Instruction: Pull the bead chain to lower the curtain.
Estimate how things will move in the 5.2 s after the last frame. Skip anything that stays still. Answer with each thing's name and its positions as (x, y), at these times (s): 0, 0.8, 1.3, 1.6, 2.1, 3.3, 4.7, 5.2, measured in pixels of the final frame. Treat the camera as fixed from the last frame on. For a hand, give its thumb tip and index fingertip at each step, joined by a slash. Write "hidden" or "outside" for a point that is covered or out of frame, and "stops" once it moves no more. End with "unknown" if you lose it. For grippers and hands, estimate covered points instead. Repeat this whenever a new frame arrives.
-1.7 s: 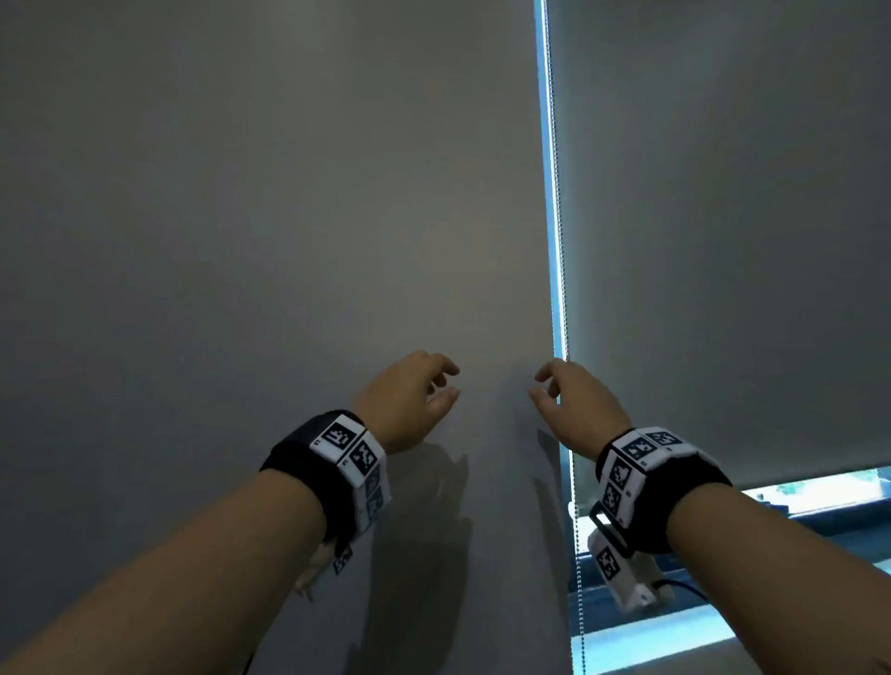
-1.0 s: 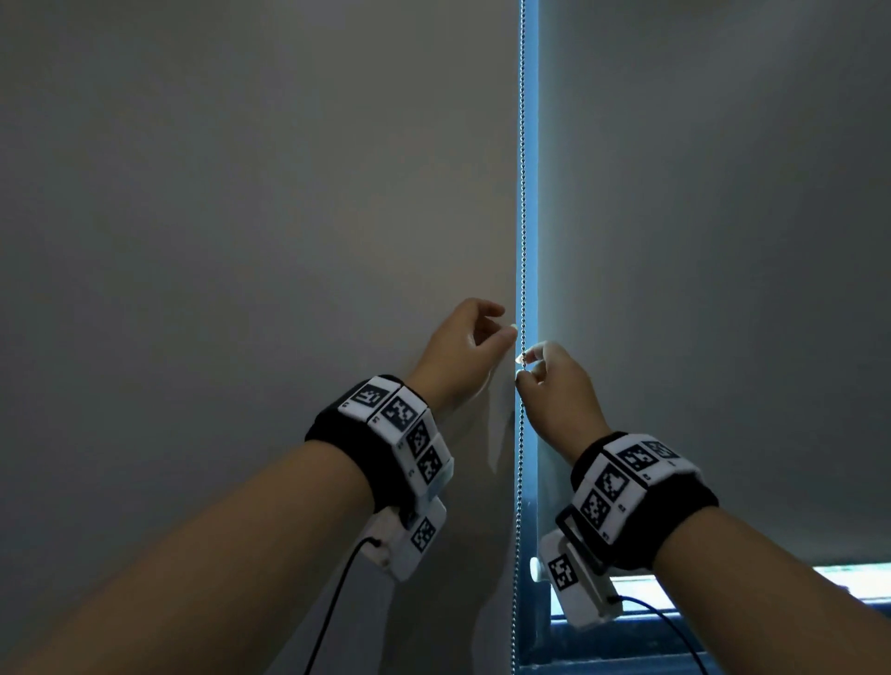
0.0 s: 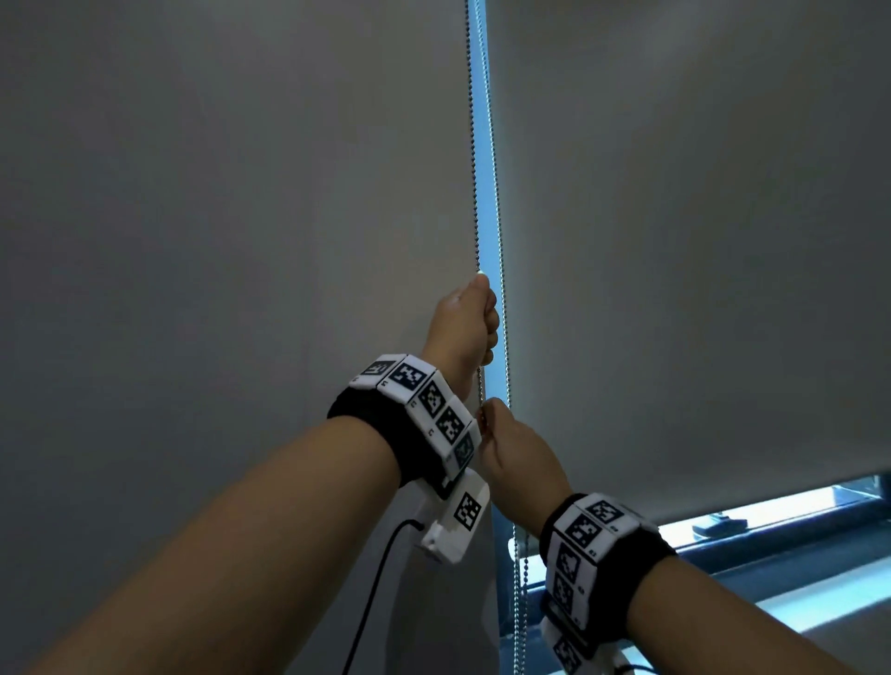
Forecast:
metal bead chain: (482, 334) (469, 345) (498, 336) (517, 327) (510, 339) (518, 329) (520, 340) (511, 360)
gray roller blind: (239, 327) (209, 328) (220, 332) (230, 331) (245, 326) (236, 321) (237, 236) (243, 197)
left hand: (483, 279)/(478, 310) (487, 385)/(492, 422) (503, 438)/(519, 474) (474, 314)/(536, 356) (493, 222)/(505, 257) (481, 398)/(538, 441) (518, 440)/(516, 483) (486, 252)/(525, 273)
right hand: (480, 428)/(482, 438) (464, 272)/(471, 264) (484, 269)/(494, 311) (496, 330)/(485, 368) (505, 476)/(514, 504) (502, 338)/(514, 376) (514, 301)/(536, 347) (506, 402)/(517, 449)

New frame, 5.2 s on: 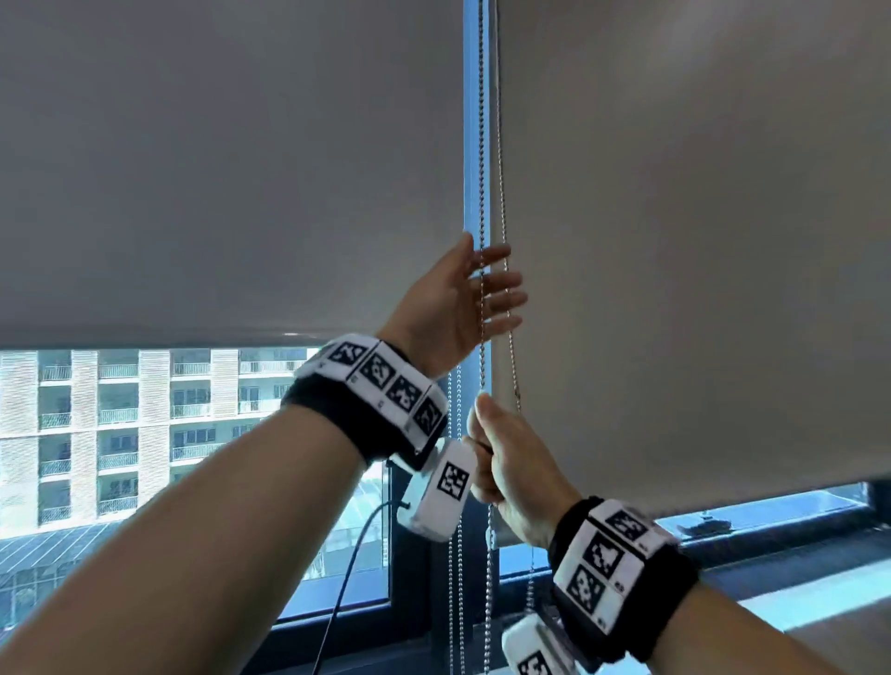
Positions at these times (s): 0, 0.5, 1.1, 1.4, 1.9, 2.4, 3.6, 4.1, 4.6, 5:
metal bead chain: (482, 348) (474, 329) (489, 323) (488, 345) (474, 326) (478, 336) (483, 346) (483, 343) (479, 375) (474, 389)
gray roller blind: (231, 174) (230, 142) (225, 85) (236, 62) (263, 31) (431, 11) hidden hidden hidden hidden
left hand: (468, 239)/(507, 261) (474, 310)/(466, 347) (460, 383)/(501, 434) (473, 268)/(513, 300) (473, 299)/(475, 333) (482, 400)/(477, 436) (486, 351)/(477, 394) (497, 460)/(502, 484) (463, 283)/(517, 321) (475, 293)/(467, 331)
right hand: (482, 392)/(488, 439) (505, 350)/(461, 379) (495, 304)/(493, 350) (485, 363)/(487, 412) (486, 399)/(451, 430) (480, 293)/(458, 320) (502, 376)/(457, 405) (484, 315)/(484, 363) (478, 406)/(480, 460) (494, 423)/(451, 462)

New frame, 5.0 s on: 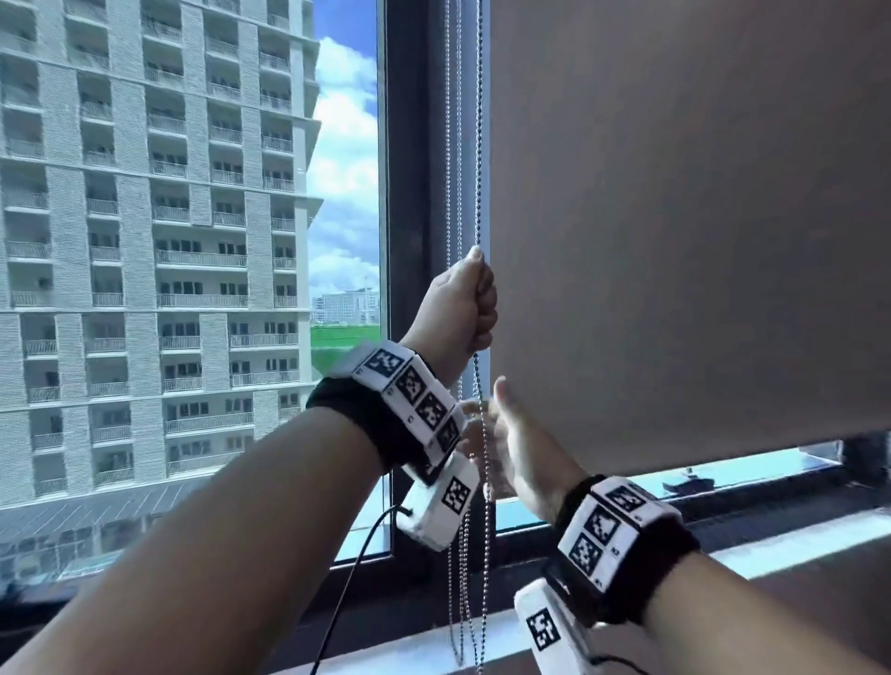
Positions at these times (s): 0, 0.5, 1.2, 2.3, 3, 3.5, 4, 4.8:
metal bead chain: (477, 348) (484, 351) (475, 358) (481, 353) (469, 359) (478, 341) (498, 347) (496, 303)
left hand: (479, 252)/(471, 289) (500, 408)/(517, 443) (468, 257)/(497, 272) (468, 388)/(479, 433) (469, 260)/(469, 295) (482, 345)/(481, 381) (498, 362)/(501, 389) (490, 223)/(520, 245)
right hand: (496, 381)/(454, 419) (482, 263)/(462, 292) (473, 372)/(471, 419) (489, 282)/(492, 324) (466, 421)/(462, 468) (504, 297)/(467, 308) (498, 272)/(498, 298) (496, 279)/(486, 306)

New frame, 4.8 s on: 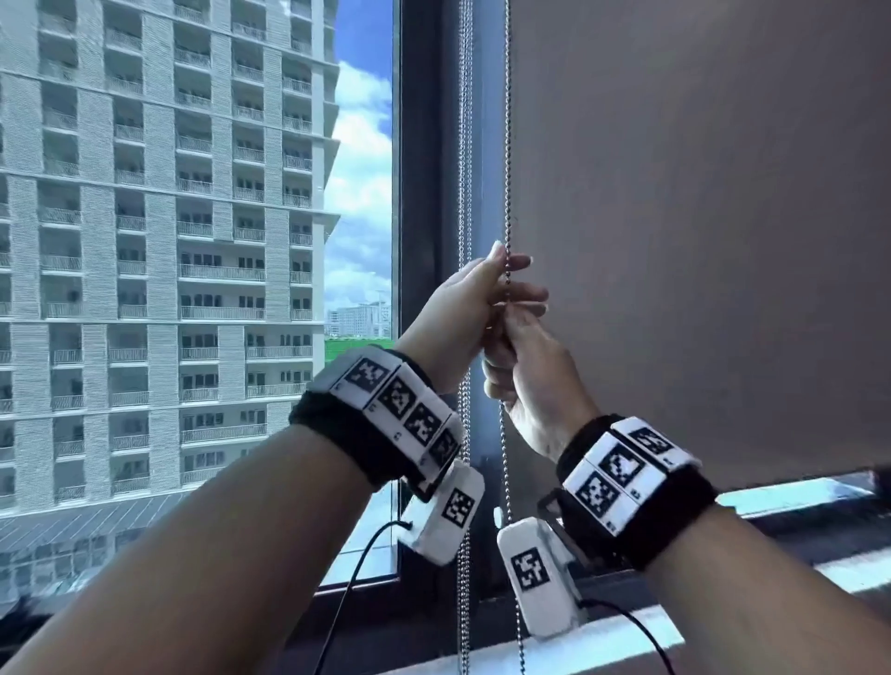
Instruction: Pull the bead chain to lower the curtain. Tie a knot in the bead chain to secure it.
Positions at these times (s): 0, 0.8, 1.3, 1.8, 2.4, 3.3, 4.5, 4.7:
metal bead chain: (505, 327) (477, 339) (457, 350) (427, 346) (477, 354) (498, 347) (474, 344) (482, 347)
left hand: (500, 247)/(530, 269) (486, 255)/(487, 282) (459, 265)/(459, 292) (430, 294)/(432, 319) (457, 361)/(474, 349) (490, 303)/(488, 280) (473, 366)/(477, 397) (469, 350)/(470, 358)
right hand: (506, 303)/(495, 330) (479, 324)/(503, 302) (462, 334)/(479, 321) (467, 332)/(460, 341) (494, 357)/(472, 365) (485, 345)/(462, 372) (419, 363)/(469, 354) (435, 358)/(503, 355)

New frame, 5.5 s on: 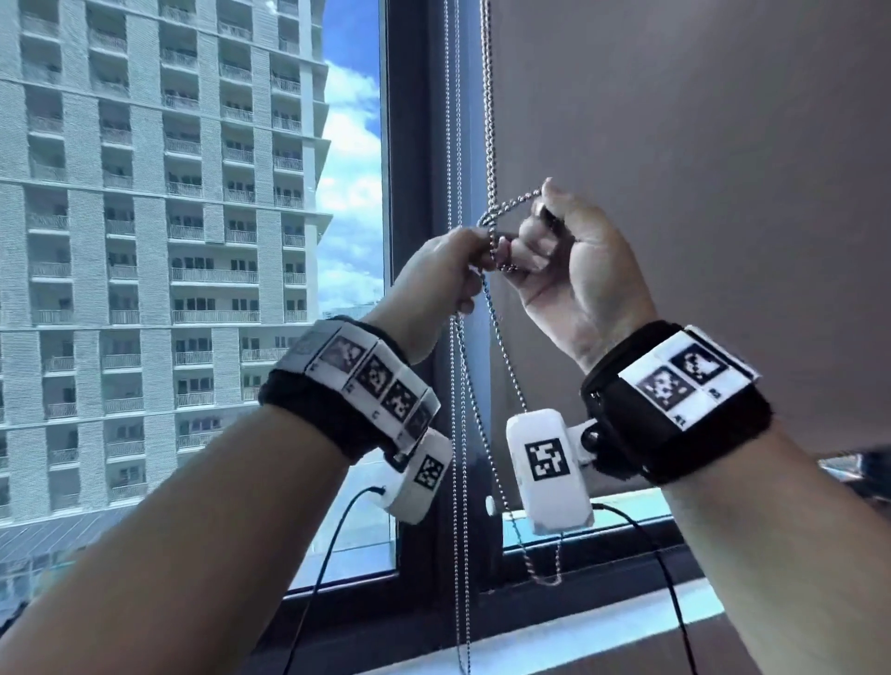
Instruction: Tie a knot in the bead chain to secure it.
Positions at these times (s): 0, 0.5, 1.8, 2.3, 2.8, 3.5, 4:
metal bead chain: (493, 264) (493, 262) (484, 266) (476, 292) (476, 294) (461, 286) (469, 289)
left hand: (486, 242)/(507, 252) (493, 226)/(497, 253) (462, 256)/(467, 275) (462, 270)/(459, 288) (467, 261)/(467, 284) (457, 261)/(469, 278) (453, 250)/(457, 272)
right hand: (541, 187)/(554, 221) (544, 250)/(544, 228) (543, 270)/(518, 278) (491, 379)/(505, 416) (484, 390)/(490, 420) (484, 396)/(493, 446) (514, 413)/(530, 471)

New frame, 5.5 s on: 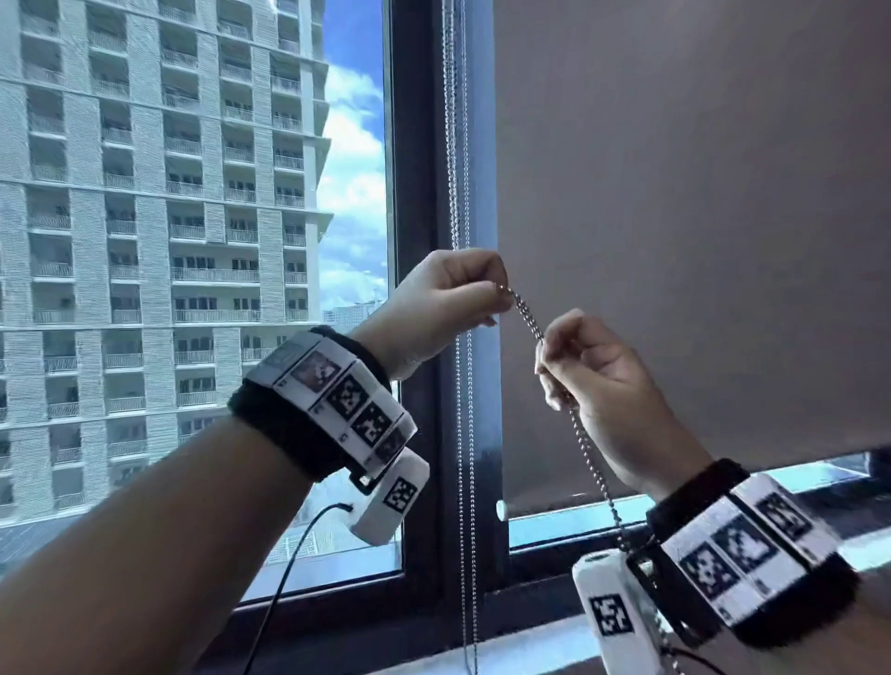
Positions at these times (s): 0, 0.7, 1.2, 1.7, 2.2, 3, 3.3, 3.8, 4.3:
metal bead chain: (512, 295) (488, 286) (498, 291) (498, 294) (505, 285) (498, 272) (505, 294) (494, 305) (499, 305)
left hand: (504, 303)/(494, 312) (460, 280)/(454, 258) (453, 274)/(491, 266) (495, 276)/(508, 281) (510, 272)/(519, 293) (430, 258)/(439, 292) (478, 372)/(467, 405) (492, 411)/(477, 447) (494, 408)/(498, 440)
right hand: (541, 361)/(550, 362) (482, 271)/(478, 276) (497, 276)/(494, 286) (492, 269)/(469, 279) (512, 275)/(488, 288) (500, 278)/(500, 295) (508, 281)/(502, 292) (484, 320)/(487, 308) (522, 341)/(495, 273)

